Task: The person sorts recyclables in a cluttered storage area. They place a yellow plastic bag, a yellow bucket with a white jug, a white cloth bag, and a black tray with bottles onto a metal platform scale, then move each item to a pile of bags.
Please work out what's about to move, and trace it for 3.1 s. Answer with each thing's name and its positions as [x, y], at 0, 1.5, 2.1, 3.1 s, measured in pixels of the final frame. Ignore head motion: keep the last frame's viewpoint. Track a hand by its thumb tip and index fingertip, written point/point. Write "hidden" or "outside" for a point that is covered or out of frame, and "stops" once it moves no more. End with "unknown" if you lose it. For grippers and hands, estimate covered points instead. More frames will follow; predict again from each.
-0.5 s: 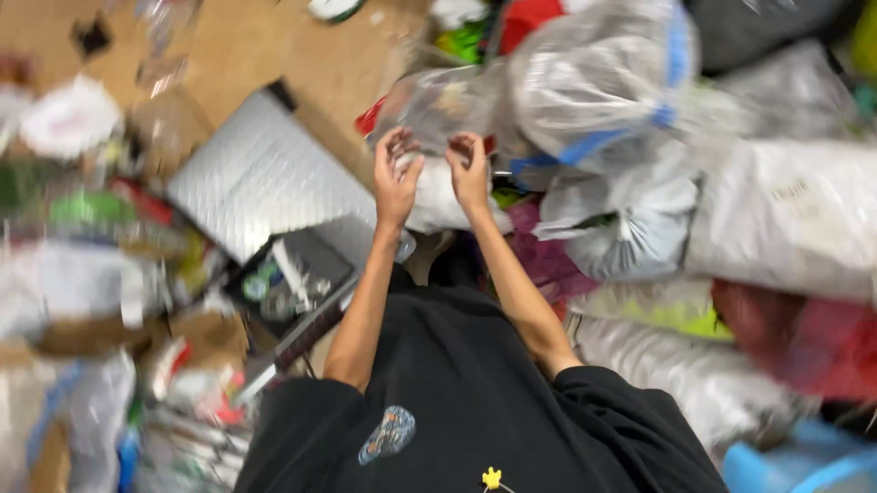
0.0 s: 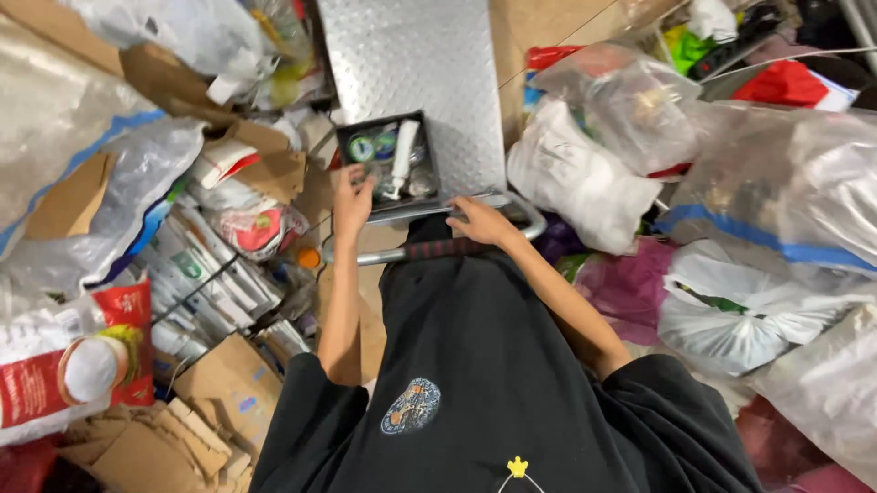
black tray with bottles: [389, 162] [376, 166] [503, 153] [648, 414]
left hand: [374, 177]/[362, 164] [333, 174]/[323, 162] [445, 122]/[445, 106] [686, 364]/[706, 363]
right hand: [450, 220]/[452, 202] [421, 167]/[429, 155] [537, 218]/[564, 201] [616, 461]/[616, 458]

